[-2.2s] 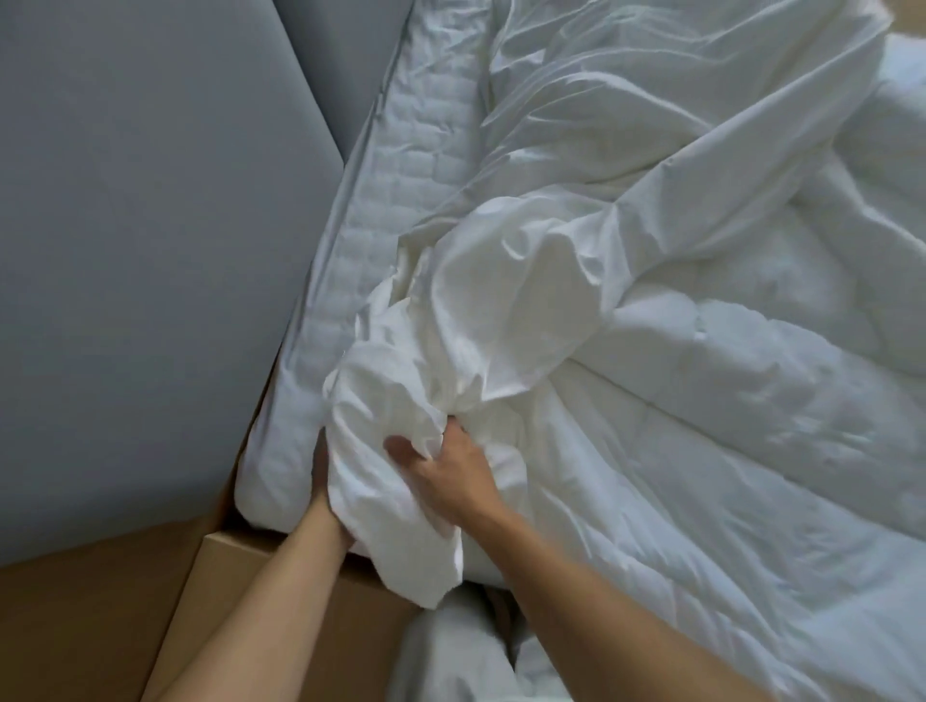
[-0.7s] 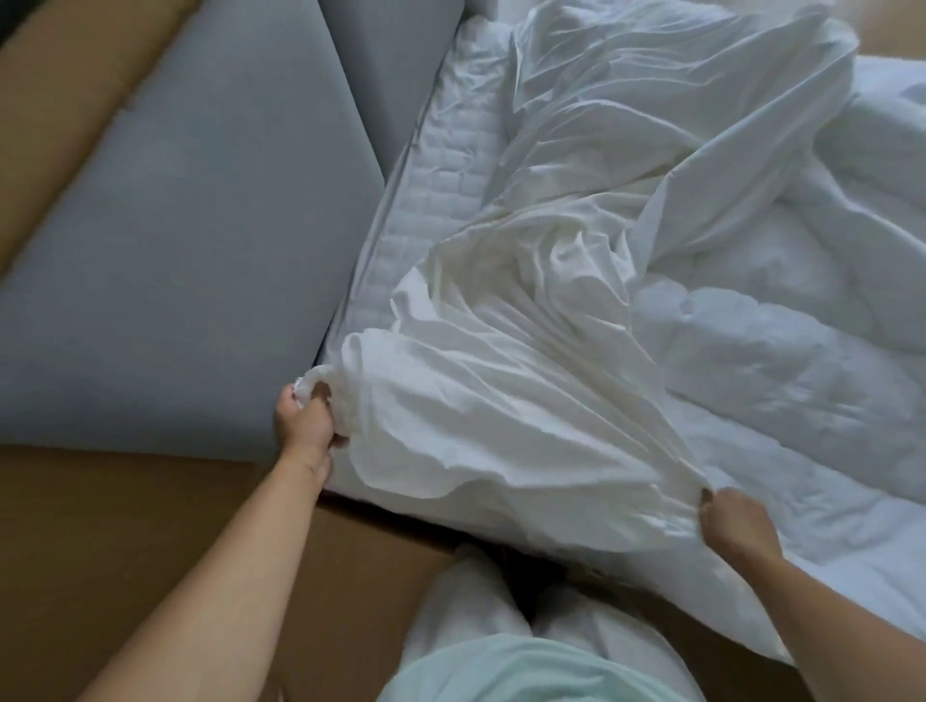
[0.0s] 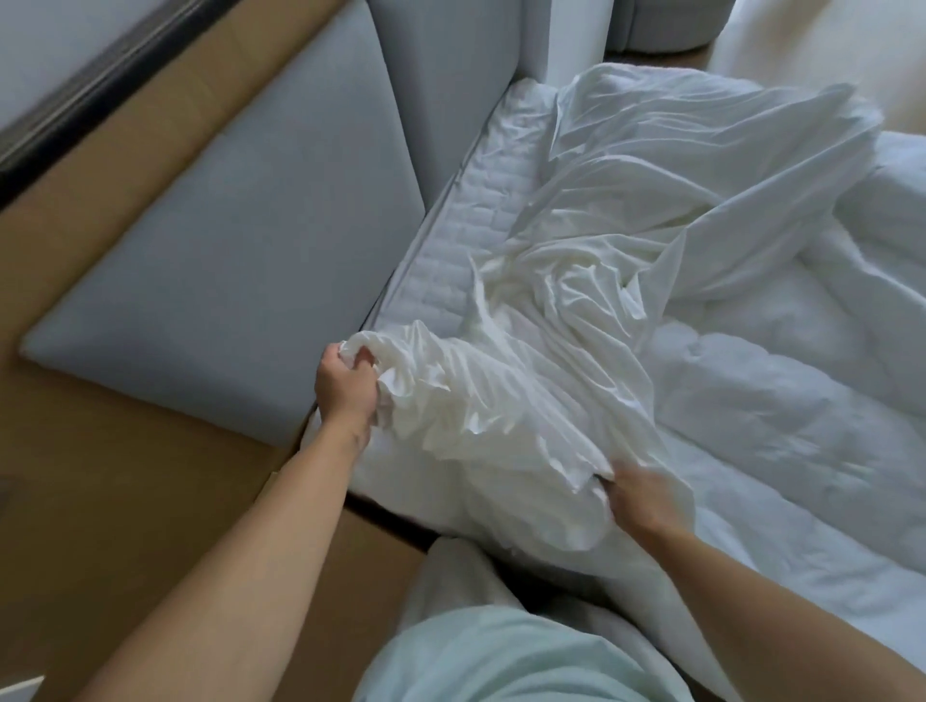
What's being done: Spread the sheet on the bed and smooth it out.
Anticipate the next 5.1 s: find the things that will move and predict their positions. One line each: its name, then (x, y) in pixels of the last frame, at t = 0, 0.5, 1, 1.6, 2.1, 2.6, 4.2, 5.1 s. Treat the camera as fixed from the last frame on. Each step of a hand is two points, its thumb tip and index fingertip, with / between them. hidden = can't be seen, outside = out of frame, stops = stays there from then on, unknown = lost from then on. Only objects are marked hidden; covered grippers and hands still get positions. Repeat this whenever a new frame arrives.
white sheet: (593, 275) (600, 263) (589, 236) (585, 231) (614, 234) (617, 234) (603, 229) (577, 250)
left hand: (365, 354)/(365, 353) (393, 326)/(393, 329) (442, 303)/(440, 304) (475, 345)/(476, 330) (467, 344)/(463, 330) (520, 349)/(521, 334) (480, 400)/(495, 404) (460, 390)/(464, 373)
right hand: (599, 470)/(607, 475) (498, 413)/(520, 418) (443, 367)/(460, 305) (507, 329)/(505, 317) (528, 333)/(526, 325) (525, 323)/(516, 327) (508, 364)/(507, 355) (510, 407)/(509, 405)

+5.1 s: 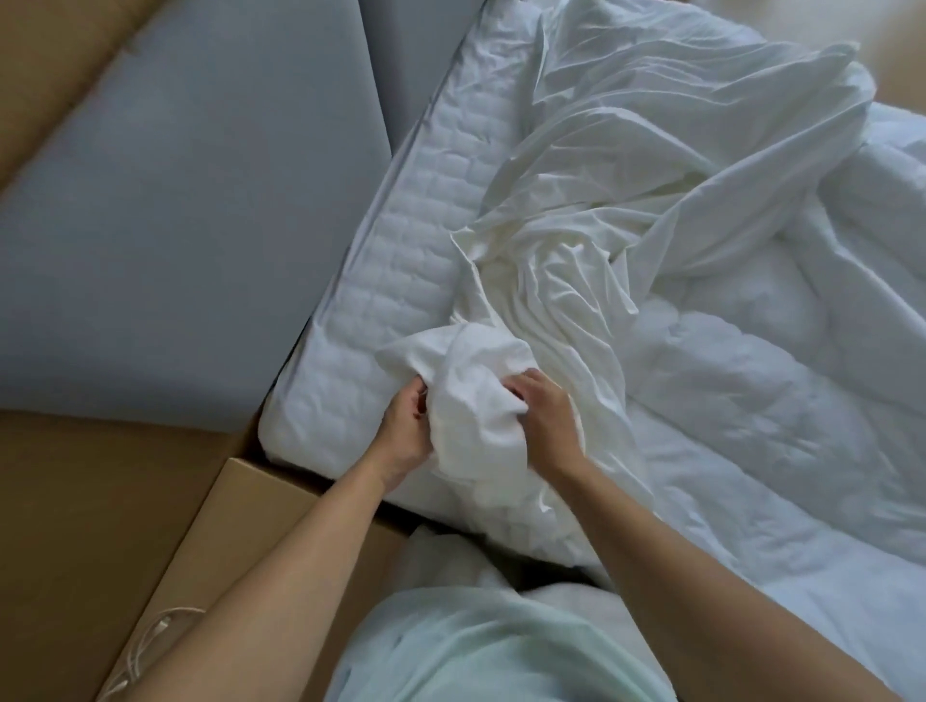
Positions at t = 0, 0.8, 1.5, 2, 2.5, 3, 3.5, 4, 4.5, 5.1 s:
white sheet: (593, 239) (568, 254) (631, 275) (598, 254) (594, 240) (616, 244) (622, 232) (596, 247) (632, 252) (658, 262)
left hand: (457, 394)/(460, 374) (459, 471)/(450, 509) (538, 495)/(524, 454) (471, 465)/(467, 465) (546, 387)/(565, 364) (521, 367)/(511, 371) (547, 378)/(550, 394) (504, 477)/(500, 466) (513, 378)/(503, 387) (445, 432)/(450, 411)
right hand: (510, 410)/(508, 407) (539, 357)/(533, 379) (558, 406)/(578, 436) (539, 436)/(558, 450) (523, 319)/(561, 341) (644, 329)/(642, 344) (625, 300)/(618, 312) (564, 255)/(569, 257) (517, 380)/(531, 418) (557, 370)/(558, 396)

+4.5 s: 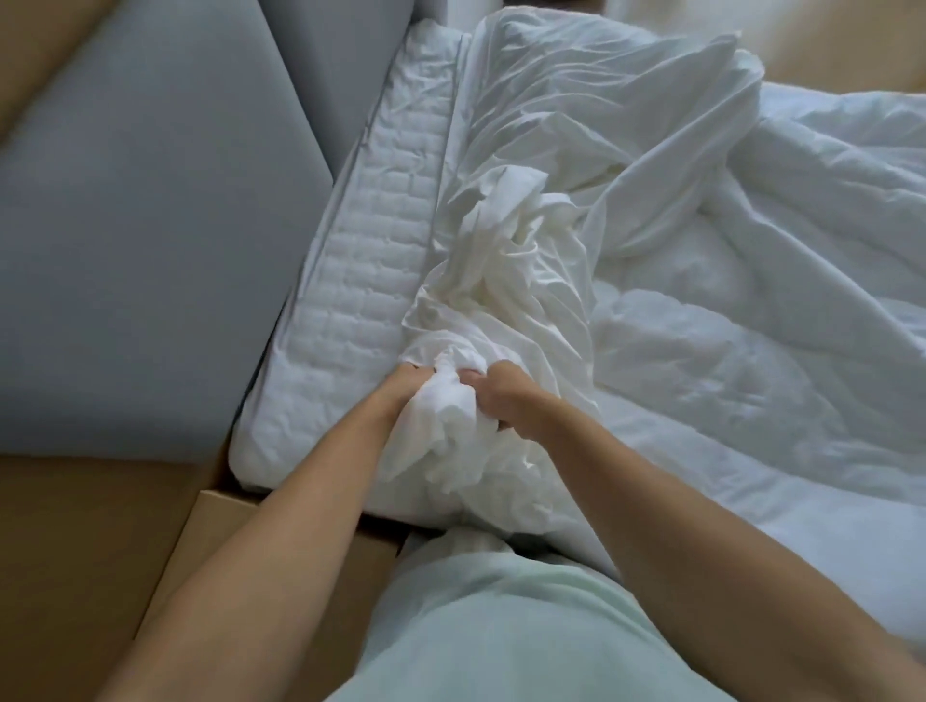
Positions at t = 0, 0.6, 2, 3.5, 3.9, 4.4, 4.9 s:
white sheet: (543, 232) (560, 236) (533, 203) (545, 259) (526, 262) (511, 287) (529, 312)
left hand: (451, 362)/(448, 374) (385, 415)/(389, 396) (420, 331)/(429, 329) (428, 481)/(419, 486) (397, 476)/(398, 441) (515, 373)/(476, 356) (505, 376)/(506, 371)
right hand: (457, 364)/(477, 399) (489, 347)/(494, 372) (478, 275)/(490, 283) (482, 447)/(469, 449) (414, 490)/(412, 481) (498, 403)/(505, 411) (541, 333)/(519, 339)

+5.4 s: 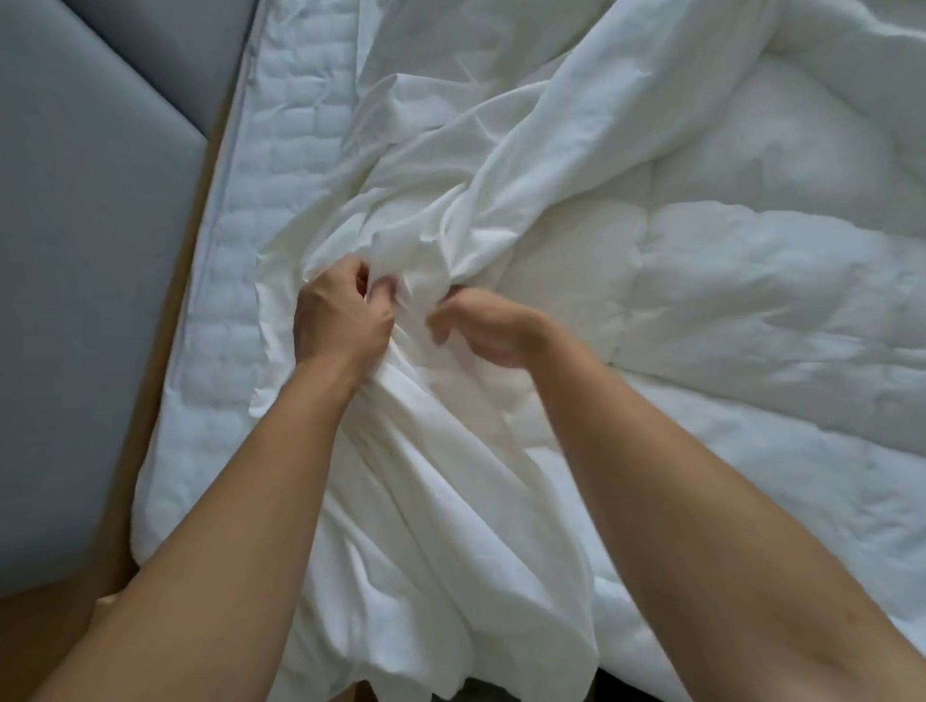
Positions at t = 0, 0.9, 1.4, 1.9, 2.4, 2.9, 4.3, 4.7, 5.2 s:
white sheet: (441, 268) (506, 248) (529, 234) (576, 268) (549, 267) (524, 258) (501, 233) (509, 229) (501, 244)
left hand: (387, 275)/(371, 297) (392, 268)/(374, 244) (500, 227)/(489, 252) (507, 259)/(480, 223) (488, 262)/(463, 244) (293, 223)/(296, 221) (377, 209)/(386, 236) (347, 215)/(345, 243) (329, 221)/(337, 254)
right hand: (428, 327)/(408, 313) (654, 331)/(650, 356) (584, 341)/(589, 339) (747, 374)/(825, 363) (514, 343)/(516, 353) (477, 292)/(490, 300) (479, 306)/(478, 315) (480, 302)/(477, 312) (488, 307)/(487, 316)

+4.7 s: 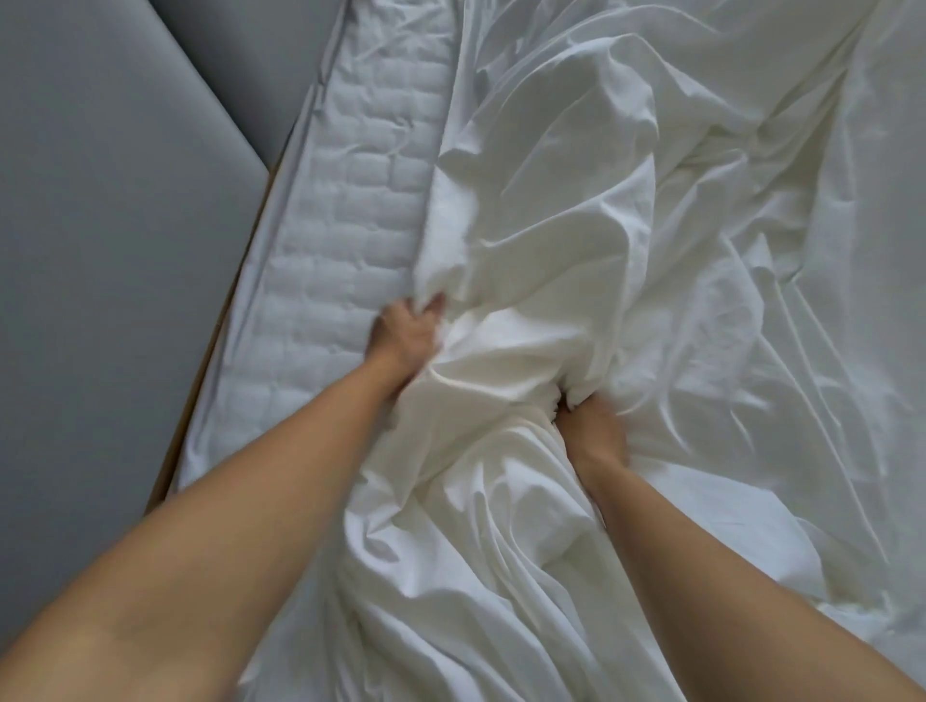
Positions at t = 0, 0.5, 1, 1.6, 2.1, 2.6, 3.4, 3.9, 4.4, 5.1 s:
white sheet: (615, 340) (590, 343) (589, 344) (581, 344) (571, 346) (567, 353) (692, 410) (734, 486) (608, 509) (655, 589)
left hand: (441, 297)/(426, 320) (428, 306)/(426, 337) (484, 355)/(448, 338) (395, 345)/(383, 358) (318, 363)/(274, 381) (545, 458)/(513, 414) (763, 562)/(751, 549) outside (502, 691)/(501, 618) (446, 687)/(444, 632)
right hand: (566, 404)/(563, 414) (569, 406)/(567, 415) (563, 408)/(561, 417) (564, 410)/(563, 419) (568, 411)/(566, 420) (560, 410)/(560, 417) (897, 477)/(903, 494) outside outside/(541, 700) outside

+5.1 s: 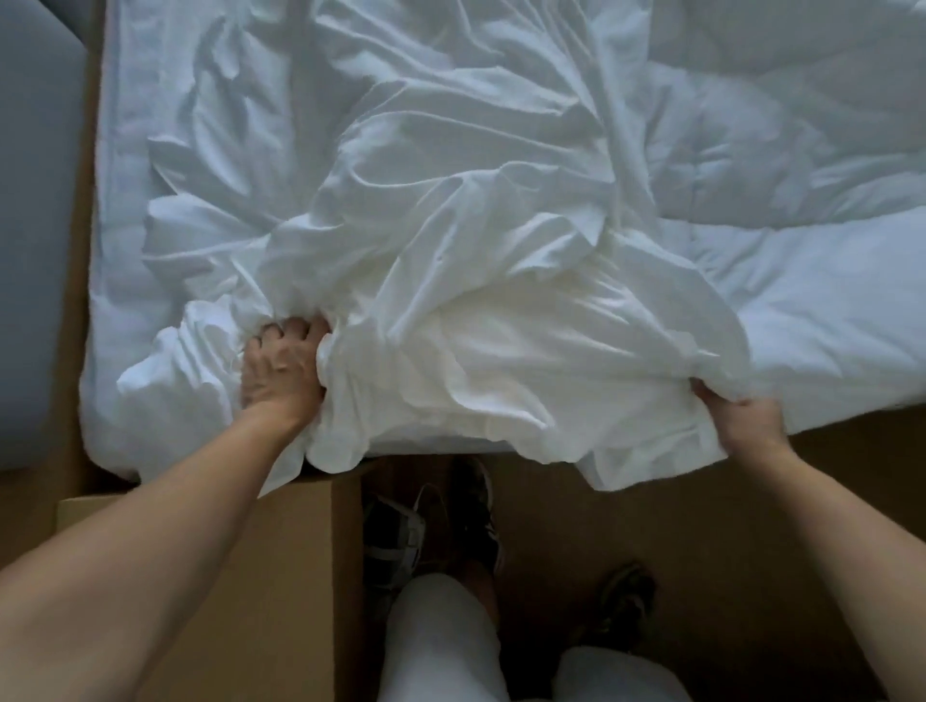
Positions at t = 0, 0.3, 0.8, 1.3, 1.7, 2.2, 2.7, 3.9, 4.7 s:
white sheet: (427, 217) (444, 208) (466, 235) (564, 202) (615, 217) (694, 153) (636, 185) (511, 231) (468, 253)
white quilted duvet: (796, 203) (796, 203) (884, 269) outside outside outside outside (743, 127) hidden
left hand: (322, 366)/(311, 330) (466, 418)/(495, 339) (472, 381)/(466, 373) (486, 369)/(476, 346) (699, 349)/(699, 317) (645, 332)/(669, 312) (685, 363)/(713, 297) (492, 357)/(483, 362) (375, 394)/(373, 401)
right hand: (693, 367)/(700, 395) (622, 381)/(639, 379) (695, 361)/(682, 369) outside/(896, 300) (859, 321)/(846, 325) outside (833, 312)/(832, 350) (690, 323)/(687, 307) (567, 317)/(573, 315)

